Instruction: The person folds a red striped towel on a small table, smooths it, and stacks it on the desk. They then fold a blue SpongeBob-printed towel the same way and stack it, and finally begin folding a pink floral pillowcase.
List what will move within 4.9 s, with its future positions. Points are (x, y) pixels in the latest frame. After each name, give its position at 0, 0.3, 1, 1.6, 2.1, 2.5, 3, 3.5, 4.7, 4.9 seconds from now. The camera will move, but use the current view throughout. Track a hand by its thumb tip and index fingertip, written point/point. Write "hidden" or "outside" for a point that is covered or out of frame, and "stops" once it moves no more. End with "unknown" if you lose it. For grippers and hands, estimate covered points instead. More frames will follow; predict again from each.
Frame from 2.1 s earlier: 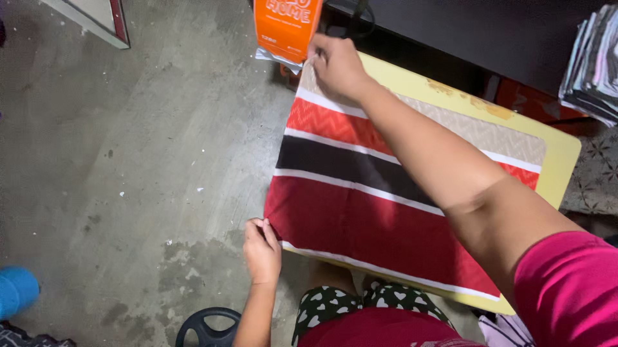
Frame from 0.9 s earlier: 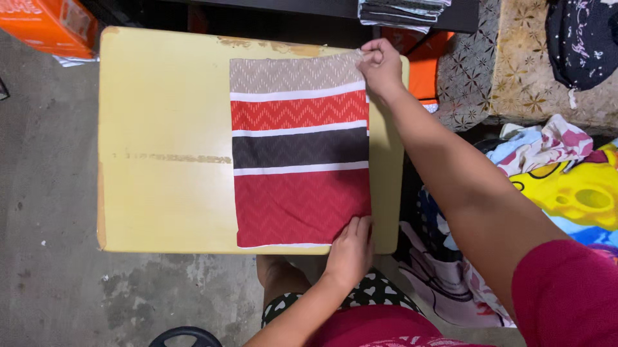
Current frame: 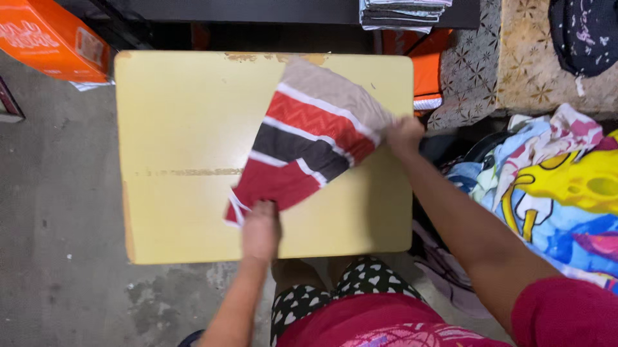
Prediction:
red striped towel: (304, 145) (297, 161) (284, 58) (290, 157) (290, 157) (286, 158) (288, 153) (288, 155) stops
left hand: (270, 217)/(270, 205) (238, 208)/(235, 196) (163, 121)/(155, 118) (213, 226)/(210, 217) (204, 208)/(205, 207) (182, 161)/(189, 161) (208, 200)/(203, 191) (205, 211)/(199, 202) (207, 218)/(207, 215) (204, 220)/(202, 216)
right hand: (390, 117)/(396, 119) (381, 179)/(380, 182) (427, 121)/(420, 114) (375, 206)/(384, 207) (383, 179)/(378, 177) (397, 159)/(390, 158) (378, 198)/(377, 199) (374, 210)/(379, 213) (378, 211)/(380, 218) (383, 212)/(389, 218)

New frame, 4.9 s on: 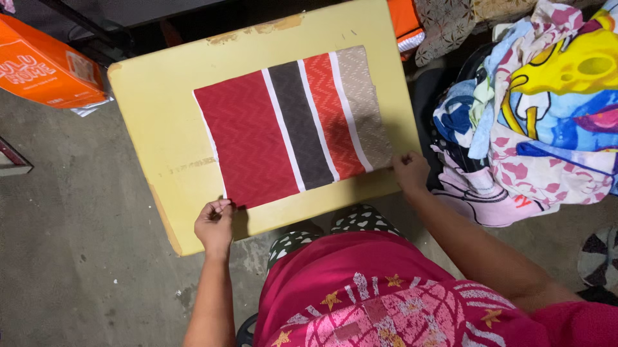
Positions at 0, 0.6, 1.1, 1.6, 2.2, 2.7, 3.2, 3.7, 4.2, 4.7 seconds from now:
red striped towel: (293, 127) (293, 131) (297, 136) (301, 149) (306, 151) (307, 145) (297, 130) stops
left hand: (230, 206)/(228, 203) (287, 144)/(281, 126) (216, 111)/(211, 125) (198, 142)/(204, 148) (244, 175)/(231, 174) (250, 154)/(222, 127) (206, 107)/(167, 92) (300, 118)/(298, 108) (285, 122)/(275, 105) (306, 157)/(298, 133)
right hand: (393, 155)/(400, 160) (305, 148)/(292, 128) (355, 66)/(366, 66) (383, 105)/(383, 72) (399, 92)/(399, 89) (391, 86)/(393, 81) (361, 62)/(369, 44) (310, 100)/(300, 78) (303, 120)/(296, 98) (316, 155)/(311, 132)

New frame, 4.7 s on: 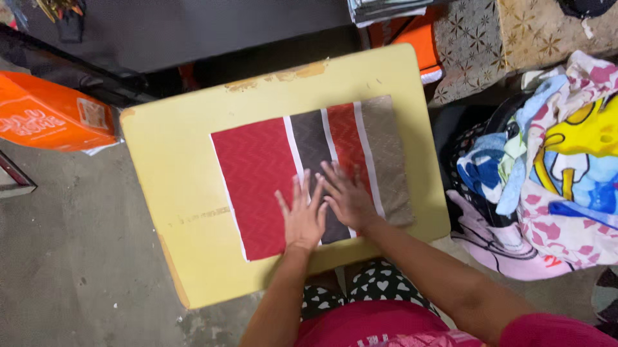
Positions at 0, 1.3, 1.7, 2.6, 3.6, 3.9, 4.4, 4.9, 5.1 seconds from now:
red striped towel: (312, 176) (320, 204) (326, 207) (318, 179) stops
left hand: (322, 203)/(314, 178) (260, 290)/(252, 266) (245, 284)/(249, 270) (234, 196)/(233, 194) (236, 205)/(220, 198) (241, 208)/(224, 195) (237, 200)/(234, 186) (296, 190)/(288, 165) (245, 196)/(230, 175)
right hand: (332, 200)/(328, 176) (424, 232)/(410, 212) (429, 214)/(423, 201) (398, 147)/(403, 142) (391, 143)/(398, 141) (399, 148)/(401, 146) (393, 140)/(397, 139) (321, 192)/(308, 171) (375, 153)/(379, 132)

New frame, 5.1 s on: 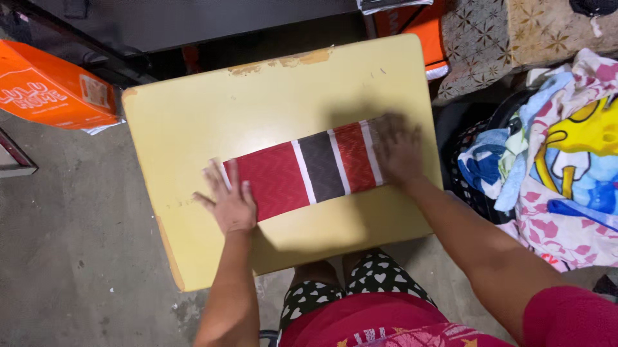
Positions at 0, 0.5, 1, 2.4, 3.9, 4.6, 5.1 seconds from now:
red striped towel: (317, 168) (317, 168) (317, 163) (349, 160) (351, 163) (419, 104) outside
left hand: (245, 182)/(230, 161) (256, 198)/(231, 179) (245, 191)/(235, 195) (366, 195)/(360, 185) (361, 195)/(369, 195) (389, 92)/(395, 101) outside
right hand: (376, 145)/(381, 123) (368, 163)/(370, 137) (319, 196)/(311, 176) (382, 160)/(384, 128) (374, 148)/(382, 141) (478, 98)/(455, 96) outside

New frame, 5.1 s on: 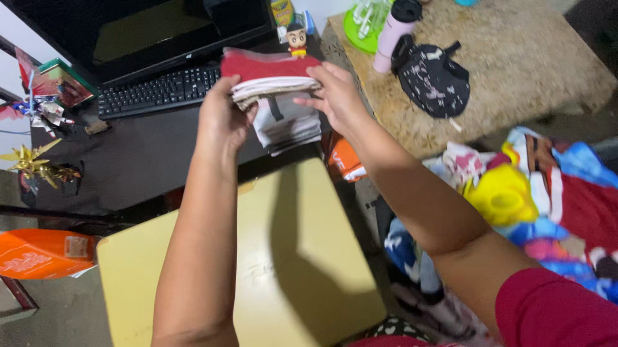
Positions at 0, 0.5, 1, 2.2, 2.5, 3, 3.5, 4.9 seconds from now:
red striped towel: (272, 75) (272, 100) stops
red striped towel: (584, 204) (584, 204) (584, 204) (584, 204) (584, 204) (596, 213) (511, 263) (199, 248)
left hand: (234, 75)/(243, 77) (259, 128)/(256, 124) (261, 135)/(243, 119) (433, 245)/(443, 218) (485, 284)/(507, 258) (533, 279)/(549, 244) (468, 284)/(461, 269) (36, 312)/(26, 302)
right hand: (312, 69)/(304, 70) (302, 114)/(303, 117) (310, 119)/(313, 117) (432, 238)/(449, 219) (489, 265)/(503, 248) (541, 204)/(532, 193) (506, 297)/(511, 285) (303, 153)/(303, 155)

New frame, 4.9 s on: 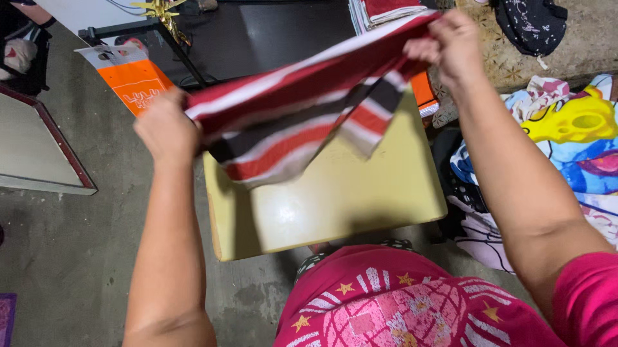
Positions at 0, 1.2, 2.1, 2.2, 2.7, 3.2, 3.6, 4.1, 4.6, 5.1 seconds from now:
red striped towel: (309, 106) (327, 159) (327, 166) (326, 164) (320, 157) (314, 166) (306, 167) (308, 166) (308, 166) (316, 163)
left hand: (186, 113)/(184, 100) (283, 221)/(275, 218) (314, 235)/(307, 232) (313, 232)/(306, 229) (243, 241)/(234, 250) (243, 247)/(244, 253) (229, 251)/(230, 256) (259, 243)/(235, 239) (311, 217)/(278, 207) (304, 217)/(297, 206)
right hand: (433, 22)/(433, 23) (371, 152)/(371, 152) (291, 107)/(291, 107) (292, 105)/(292, 104) (263, 179)/(253, 168) (241, 119)/(225, 103) (227, 105)/(228, 107) (277, 163)/(259, 151) (286, 166)/(275, 161) (275, 116)/(283, 120)

